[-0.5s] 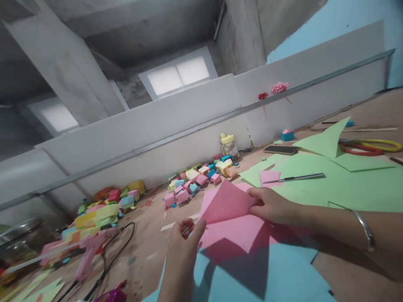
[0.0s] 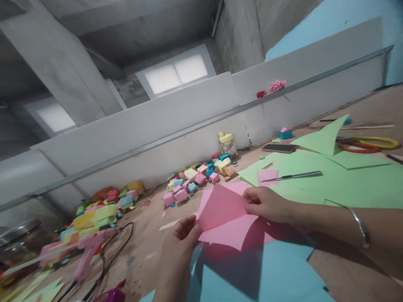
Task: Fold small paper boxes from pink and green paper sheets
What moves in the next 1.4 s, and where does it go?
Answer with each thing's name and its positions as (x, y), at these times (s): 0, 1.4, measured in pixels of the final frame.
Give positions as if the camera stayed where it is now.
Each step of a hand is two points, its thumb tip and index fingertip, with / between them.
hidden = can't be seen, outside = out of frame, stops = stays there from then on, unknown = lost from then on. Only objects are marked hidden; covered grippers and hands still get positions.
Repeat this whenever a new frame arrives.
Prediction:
creased pink paper square: (225, 218) (230, 180)
left hand: (202, 224)/(195, 218) (212, 222)/(208, 243)
right hand: (250, 210)/(250, 208) (251, 191)/(249, 188)

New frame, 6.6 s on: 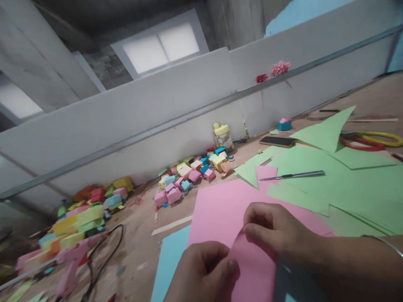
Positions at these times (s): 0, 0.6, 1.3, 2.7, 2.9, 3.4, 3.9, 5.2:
creased pink paper square: (252, 273) (248, 268) (260, 289) (259, 272) (248, 269) (248, 254) (247, 252) (232, 223)
left hand: (236, 261)/(233, 280) (231, 257)/(227, 274) (252, 263)/(246, 284) (228, 238)/(231, 255) (222, 235)/(224, 250) (241, 250)/(234, 280) (236, 244)/(236, 277) (237, 247)/(237, 259)
right hand: (246, 233)/(249, 235) (248, 232)/(248, 238) (246, 256)/(247, 259) (244, 229)/(251, 239) (241, 237)/(255, 246) (242, 221)/(258, 230) (240, 220)/(255, 230) (242, 236)/(255, 235)

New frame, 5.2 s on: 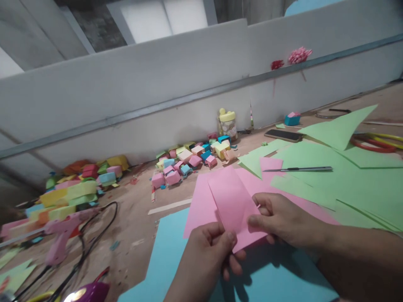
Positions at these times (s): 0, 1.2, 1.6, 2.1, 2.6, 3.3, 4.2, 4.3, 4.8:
creased pink paper square: (236, 208) (241, 198) (256, 198) (240, 193) (241, 204) (229, 204) (228, 204) (234, 214) (245, 229)
left hand: (241, 231)/(239, 243) (230, 218)/(229, 236) (261, 238)/(252, 238) (233, 220)/(230, 232) (256, 232)/(253, 250) (232, 230)/(228, 244) (227, 216)/(228, 230) (228, 219)/(230, 235) (230, 224)/(229, 227)
right hand: (245, 222)/(259, 222) (250, 234)/(245, 229) (247, 241)/(244, 236) (250, 196)/(265, 210) (250, 233)/(251, 237) (262, 162)/(258, 163) (250, 201)/(248, 198) (249, 198)/(247, 197) (247, 211)/(253, 216)

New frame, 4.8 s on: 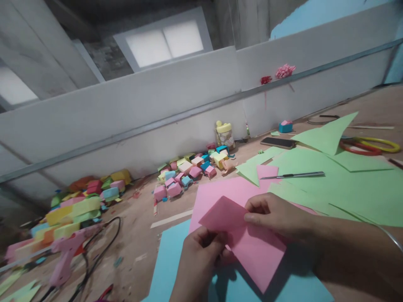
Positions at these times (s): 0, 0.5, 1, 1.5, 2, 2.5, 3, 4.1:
creased pink paper square: (244, 237) (241, 225) (240, 236) (227, 233) (220, 212) (232, 222) (234, 222) (244, 238)
left hand: (230, 233)/(229, 237) (234, 229)/(223, 214) (233, 227)/(232, 219) (215, 244)/(210, 230) (218, 238)/(217, 231) (205, 216)/(214, 211) (218, 228)/(216, 223) (219, 236)/(225, 237)
right hand: (245, 219)/(251, 224) (249, 221)/(263, 223) (245, 240)/(257, 235) (251, 205)/(231, 197) (249, 216)/(247, 216) (248, 202)/(270, 204) (249, 197)/(245, 188) (255, 205)/(262, 212)

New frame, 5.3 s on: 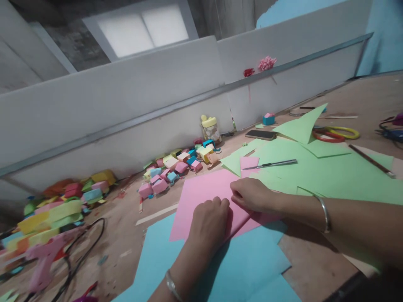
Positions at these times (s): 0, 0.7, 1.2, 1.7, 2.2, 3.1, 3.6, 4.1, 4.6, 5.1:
creased pink paper square: (234, 216) (235, 216) (233, 217) (221, 223) (231, 219) (233, 214) (235, 218) (236, 217) (235, 214) (225, 223)
left hand: (229, 213)/(223, 212) (231, 224)/(228, 225) (221, 232)/(223, 210) (194, 257)/(198, 227) (227, 216)/(232, 205) (229, 224)/(238, 208) (229, 224)/(239, 209) (228, 224)/(238, 207) (229, 223)/(239, 207) (199, 201)/(205, 191)
right hand: (235, 196)/(238, 197) (235, 195)/(238, 197) (234, 196)/(237, 197) (235, 196)/(238, 198) (234, 196)/(238, 198) (254, 236)/(241, 236) (277, 218)/(268, 222) (282, 218)/(276, 222) (272, 210)/(267, 212) (238, 208)/(232, 204)

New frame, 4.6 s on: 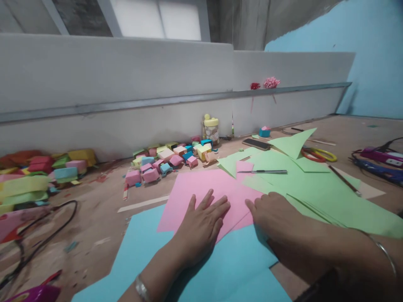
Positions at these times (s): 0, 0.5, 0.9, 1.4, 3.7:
creased pink paper square: (229, 211) (217, 219) (218, 218) (224, 217) (216, 217)
left hand: (222, 219)/(233, 206) (197, 194)/(201, 186) (207, 224)/(210, 200) (205, 200)/(207, 194) (199, 227)/(207, 225)
right hand: (262, 212)/(256, 214) (231, 207)/(225, 202) (230, 208)/(223, 196) (233, 196)/(212, 184) (233, 223)/(229, 231)

